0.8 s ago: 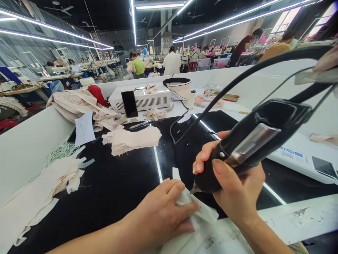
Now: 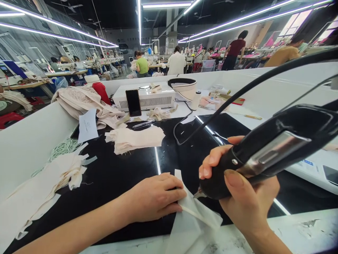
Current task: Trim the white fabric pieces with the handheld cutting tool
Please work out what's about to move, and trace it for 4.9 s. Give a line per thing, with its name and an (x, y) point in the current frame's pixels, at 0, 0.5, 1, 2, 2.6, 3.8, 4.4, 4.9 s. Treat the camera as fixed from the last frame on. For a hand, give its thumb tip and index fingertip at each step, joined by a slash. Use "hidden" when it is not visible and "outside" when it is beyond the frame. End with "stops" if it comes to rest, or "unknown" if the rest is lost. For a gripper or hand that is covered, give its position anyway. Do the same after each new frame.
black handheld cutting tool: (267, 152) (257, 143) (253, 137) (228, 124) (161, 120) stops
white fabric piece: (193, 217) (194, 215) (197, 217) (182, 216) (179, 211) (195, 238) (196, 248) (191, 250)
teal thread snips: hidden hidden hidden hidden (221, 148) (238, 217) (232, 233) (231, 233)
left hand: (186, 211)/(186, 198) (188, 211)/(187, 199) (190, 211)/(188, 199) (185, 192)/(188, 189) (182, 189)/(182, 196) (232, 236)/(224, 230) (228, 241)/(223, 242) (228, 240)/(219, 239)
right hand: (221, 164)/(229, 143) (210, 151)/(221, 136) (208, 146)/(218, 133) (256, 160)/(240, 125) (226, 155)/(231, 149) (252, 227)/(225, 203) (244, 239)/(215, 222) (244, 239)/(211, 222)

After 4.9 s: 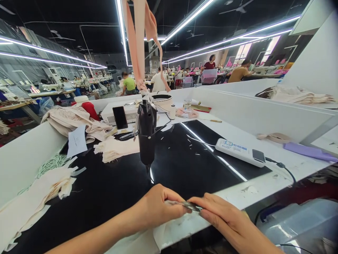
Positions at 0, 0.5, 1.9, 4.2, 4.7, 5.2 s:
white fabric piece: (166, 229) (166, 230) (165, 232) (124, 202) (129, 192) (124, 141)
teal thread snips: (193, 207) (194, 207) (194, 209) (194, 169) (194, 169) hidden
left hand: (190, 211)/(189, 217) (190, 212)/(191, 217) (191, 214)/(191, 222) (110, 192)/(113, 194) (101, 176)/(104, 184) (107, 144)/(109, 145)

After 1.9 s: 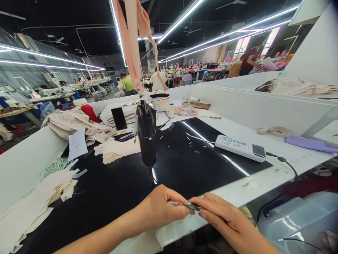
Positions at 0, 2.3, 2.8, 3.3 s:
white fabric piece: (166, 230) (125, 202) (130, 192) (124, 142)
teal thread snips: (194, 207) (193, 167) (193, 167) hidden
left hand: (192, 212)/(192, 220) (111, 193)/(114, 195) (101, 177)/(104, 185) (107, 145)/(109, 146)

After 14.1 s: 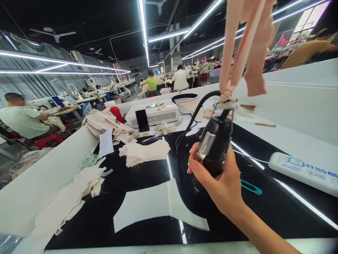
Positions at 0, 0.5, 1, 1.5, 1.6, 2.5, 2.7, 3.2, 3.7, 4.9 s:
black handheld cutting tool: (214, 147) (230, 151) (231, 146) (218, 142) (218, 142) (219, 145) stops
white fabric piece: (158, 202) (164, 206) (163, 215) (161, 213) (161, 213) (157, 211) (157, 211) (158, 212) (157, 212) (159, 209)
right hand: (187, 157)/(199, 152) (192, 162)/(209, 153) (204, 151)/(219, 136) (198, 151)/(208, 134) (198, 152)/(208, 134) (198, 155)/(208, 139) (197, 154)/(208, 138) (198, 155)/(210, 140) (197, 154)/(208, 140) (187, 157)/(211, 149)

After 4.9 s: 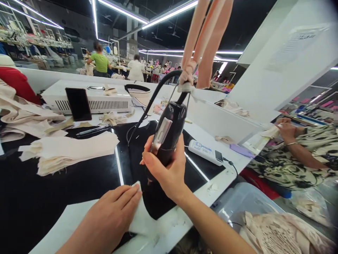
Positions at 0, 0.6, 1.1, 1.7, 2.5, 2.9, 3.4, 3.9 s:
black handheld cutting tool: (167, 135) (203, 154) (201, 159) (201, 158) (204, 155) (199, 154) (203, 159) (206, 163)
white fabric piece: (98, 222) (98, 210) (99, 210) (99, 210) (101, 209) (102, 209) (102, 209) (107, 209)
left hand: (123, 205)/(144, 194) (148, 213)/(151, 210) (157, 224)/(155, 212) (157, 222)/(155, 207) (158, 225)/(155, 205) (157, 226)/(155, 205) (158, 225)/(156, 204) (156, 222)/(153, 212)
right hand: (137, 151)/(160, 140) (175, 172)/(181, 149) (177, 176)/(182, 154) (177, 177)/(182, 155) (179, 170)/(184, 150) (172, 164)/(179, 148) (178, 173)/(182, 154) (182, 177)/(187, 156)

